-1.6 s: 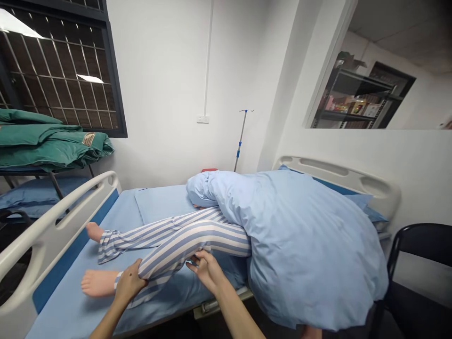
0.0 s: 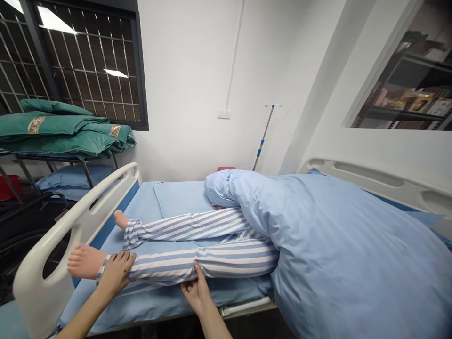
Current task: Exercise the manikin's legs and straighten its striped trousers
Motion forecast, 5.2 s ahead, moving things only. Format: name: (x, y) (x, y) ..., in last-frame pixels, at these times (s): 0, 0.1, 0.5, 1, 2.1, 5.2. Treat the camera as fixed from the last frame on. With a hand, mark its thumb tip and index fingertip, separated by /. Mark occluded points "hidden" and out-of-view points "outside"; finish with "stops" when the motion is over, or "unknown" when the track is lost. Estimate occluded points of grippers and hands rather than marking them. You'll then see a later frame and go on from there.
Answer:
manikin leg in striped trousers: (177, 265) (177, 265) (177, 266) (176, 271) (182, 272) (186, 274)
left hand: (123, 271)/(135, 256) (123, 272)/(136, 256) (123, 272)/(136, 258) (124, 279)/(138, 263) (112, 292)/(109, 289) unknown
right hand: (195, 261)/(191, 265) (194, 261)/(190, 265) (195, 263)/(190, 267) (193, 265)/(190, 269) (135, 273)/(133, 276) unknown

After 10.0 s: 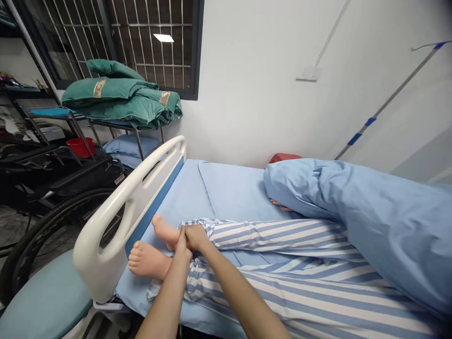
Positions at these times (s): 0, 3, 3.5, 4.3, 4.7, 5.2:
manikin leg in striped trousers: (251, 293) (262, 295) (257, 290) (262, 297) stops
right hand: (186, 239)/(185, 235) (171, 285)/(172, 261) (170, 280)/(172, 260) (167, 278)/(167, 259) (170, 246)/(174, 229) (169, 243)/(175, 228)

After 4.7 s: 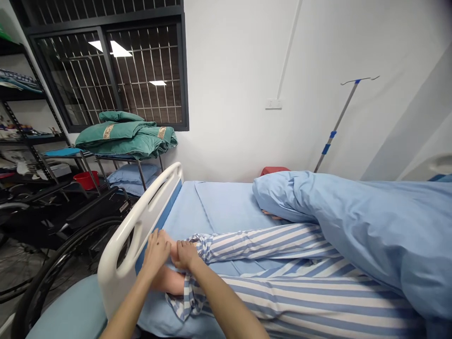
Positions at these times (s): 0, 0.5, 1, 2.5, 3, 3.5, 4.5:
left hand: (166, 241)/(165, 234) (169, 228)/(170, 230) (166, 231)/(162, 234) (169, 231)/(166, 232) (165, 232)/(163, 232) (153, 256)/(150, 256) (153, 257)/(148, 261)
right hand: (175, 261)/(178, 245) (174, 259)/(179, 245) (175, 260)/(178, 244) (176, 259)/(179, 243) (175, 259)/(178, 244) (163, 288)/(170, 272) (161, 298)/(171, 275)

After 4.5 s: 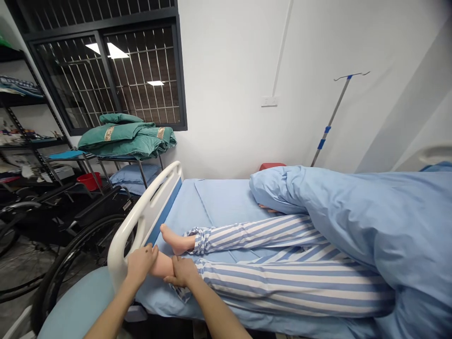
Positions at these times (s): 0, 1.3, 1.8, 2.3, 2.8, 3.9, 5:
left hand: (156, 247)/(152, 251) (154, 246)/(153, 251) (164, 242)/(161, 245) (153, 241)/(158, 248) unknown
right hand: (165, 283)/(174, 264) (165, 282)/(175, 263) (165, 280)/(175, 262) (165, 275)/(173, 262) (173, 258)/(175, 235) stops

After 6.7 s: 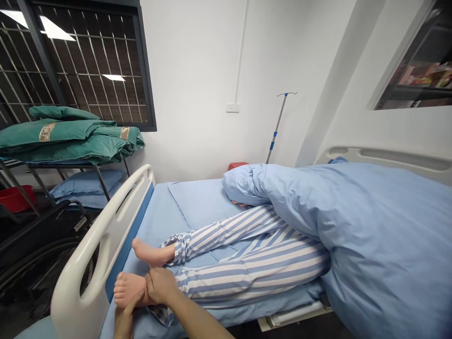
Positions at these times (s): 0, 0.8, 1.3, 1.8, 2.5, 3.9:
left hand: (121, 283)/(126, 277) (124, 281)/(125, 277) (133, 303)/(134, 304) unknown
right hand: (148, 277)/(150, 280) (148, 280)/(149, 281) (148, 279)/(149, 281) (148, 283)/(145, 278) (190, 274)/(192, 270) (190, 275)/(191, 269)

